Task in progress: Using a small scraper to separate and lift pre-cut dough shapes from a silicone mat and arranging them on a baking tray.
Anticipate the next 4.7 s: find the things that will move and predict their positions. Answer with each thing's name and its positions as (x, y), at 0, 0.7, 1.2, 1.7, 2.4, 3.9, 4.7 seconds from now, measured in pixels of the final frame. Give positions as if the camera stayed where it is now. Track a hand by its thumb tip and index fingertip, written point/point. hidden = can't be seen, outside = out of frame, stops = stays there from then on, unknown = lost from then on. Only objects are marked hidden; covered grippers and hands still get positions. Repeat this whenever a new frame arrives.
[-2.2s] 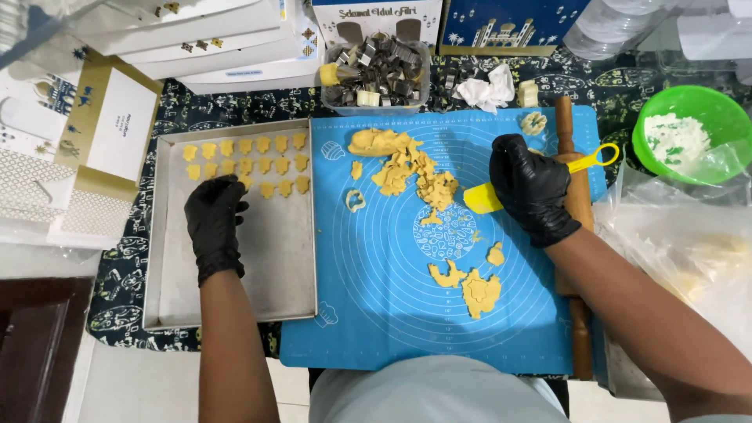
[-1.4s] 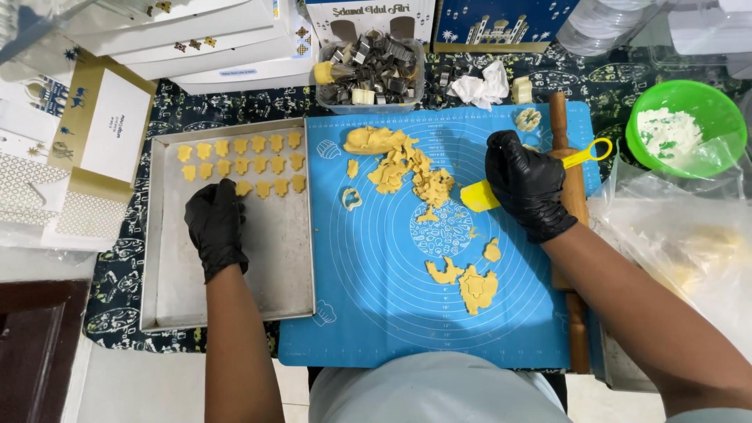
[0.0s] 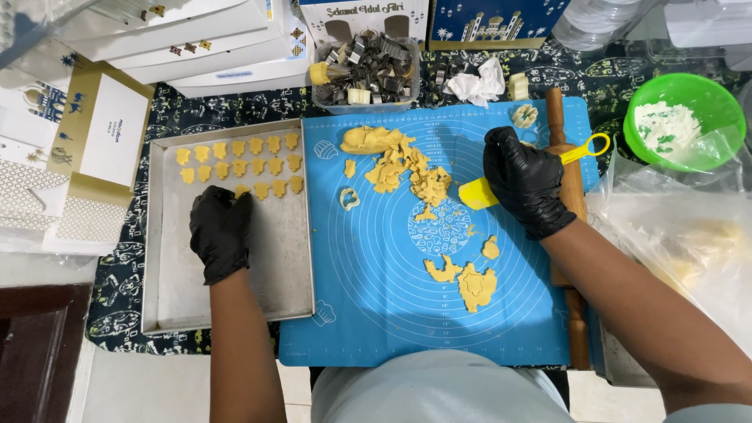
yellow plastic scraper: (532, 170) (531, 170) (503, 191) (487, 204) (482, 226) (497, 159) (506, 155)
flower-shaped dough cutout: (475, 284) (475, 284) (475, 284) (475, 284) (475, 284) (440, 177) (429, 179)
left hand: (242, 195)/(231, 198) (241, 192)/(222, 194) (352, 157)/(345, 132) (364, 161)/(361, 144) (358, 160)/(356, 143) (433, 181)/(428, 153) (439, 188)/(429, 155)
right hand: (490, 148)/(498, 125) (489, 152)/(491, 132) (464, 197)/(455, 174) (458, 225)/(434, 209) (454, 248)/(430, 236) (464, 138)/(473, 116) (472, 125)/(478, 115)

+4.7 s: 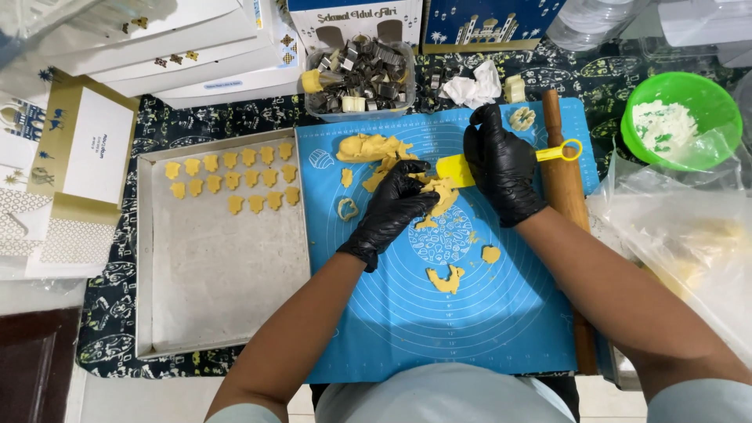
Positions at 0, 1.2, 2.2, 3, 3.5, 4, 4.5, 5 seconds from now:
yellow plastic scraper: (508, 161) (516, 159) (512, 158) (514, 160) (515, 159) (506, 163) (494, 161) (491, 165)
flower-shaped dough cutout: (431, 188) (422, 195) (200, 206) (218, 206) stops
left hand: (441, 197)/(429, 164) (440, 201)/(440, 184) (208, 208)/(198, 196) (208, 199)/(205, 191) (206, 201)/(205, 192) (447, 190)/(422, 132) (465, 180)/(456, 157) (450, 186)/(448, 160)
right hand: (472, 132)/(479, 121) (482, 124)/(489, 114) (476, 129)/(481, 118) (482, 128)/(483, 120) (483, 128)/(485, 119) (472, 131)/(478, 117) (455, 143)/(462, 132) (448, 145)/(470, 158)

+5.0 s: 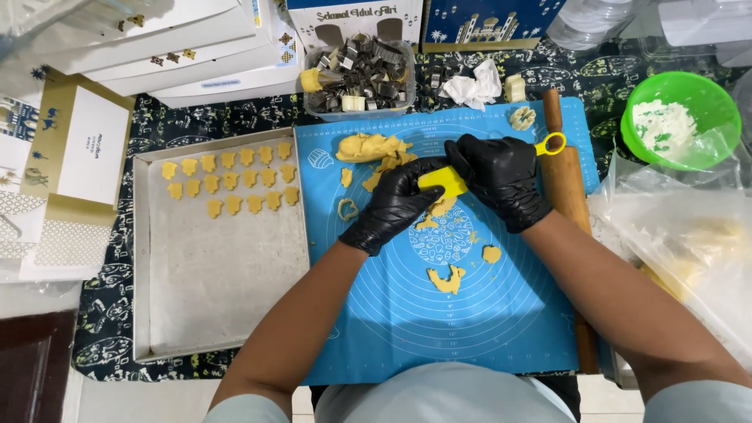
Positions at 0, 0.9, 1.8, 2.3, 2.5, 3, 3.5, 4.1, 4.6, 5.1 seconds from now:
yellow plastic scraper: (491, 165) (501, 161) (501, 161) (502, 160) (503, 159) (512, 155) (510, 155) (509, 155) (510, 157) (501, 159)
left hand: (450, 186)/(447, 160) (445, 186)/(448, 154) (432, 175)/(438, 156) (437, 175)/(443, 149) (429, 171)/(436, 143) (424, 168)/(415, 165) (415, 172)/(425, 161) (418, 158)/(428, 155) stops
right hand: (448, 145)/(470, 158) (451, 139)/(477, 156) (452, 140)/(475, 156) (457, 137)/(482, 156) (463, 134)/(484, 154) (476, 121)/(494, 146) (471, 122)/(488, 145) (469, 125)/(485, 135) (472, 125)/(487, 132) (472, 125)/(479, 126)

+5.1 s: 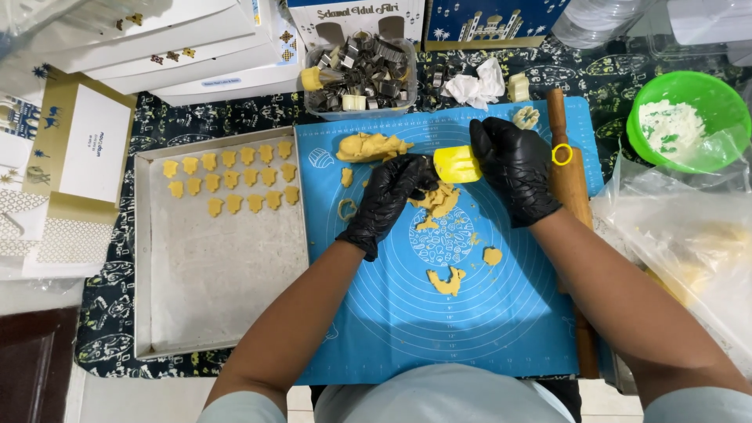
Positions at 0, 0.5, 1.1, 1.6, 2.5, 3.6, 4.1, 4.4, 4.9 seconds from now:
yellow plastic scraper: (503, 160) (499, 163) (503, 162) (515, 156) (511, 158) (496, 157) (480, 229) (486, 235) (538, 212)
left hand: (424, 162)/(432, 159) (433, 167)/(434, 176) (431, 179)/(434, 174) (426, 165)/(434, 166) (426, 168)/(437, 161) (381, 145)/(385, 118) (441, 219)/(417, 129) (442, 219)/(417, 130) (448, 220)/(418, 135)
right hand: (473, 125)/(480, 126) (468, 133)/(472, 128) (468, 131)/(476, 130) (477, 119)/(491, 124) (475, 124)/(488, 125) (467, 158)/(464, 133) (460, 216)/(459, 198) (466, 226)/(470, 213) (534, 215)/(507, 182)

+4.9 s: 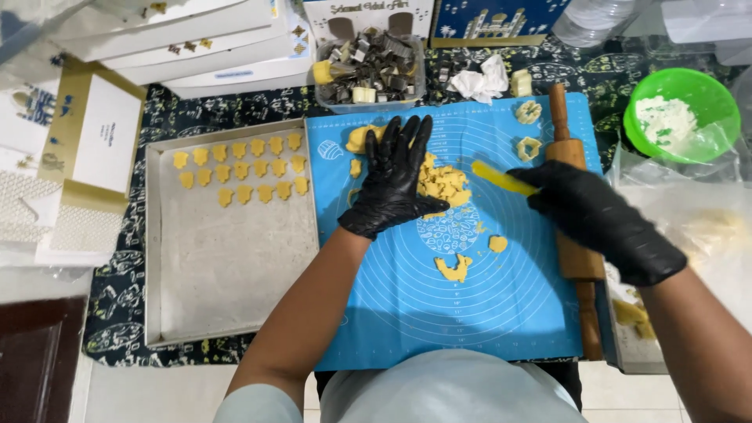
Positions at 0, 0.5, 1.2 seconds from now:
yellow plastic scraper: (543, 196) (610, 173) (713, 137)
oblong lump of dough: (370, 139) (380, 139) (383, 156)
left hand: (455, 207)/(427, 125) (402, 146)/(368, 109) (386, 175)/(378, 146)

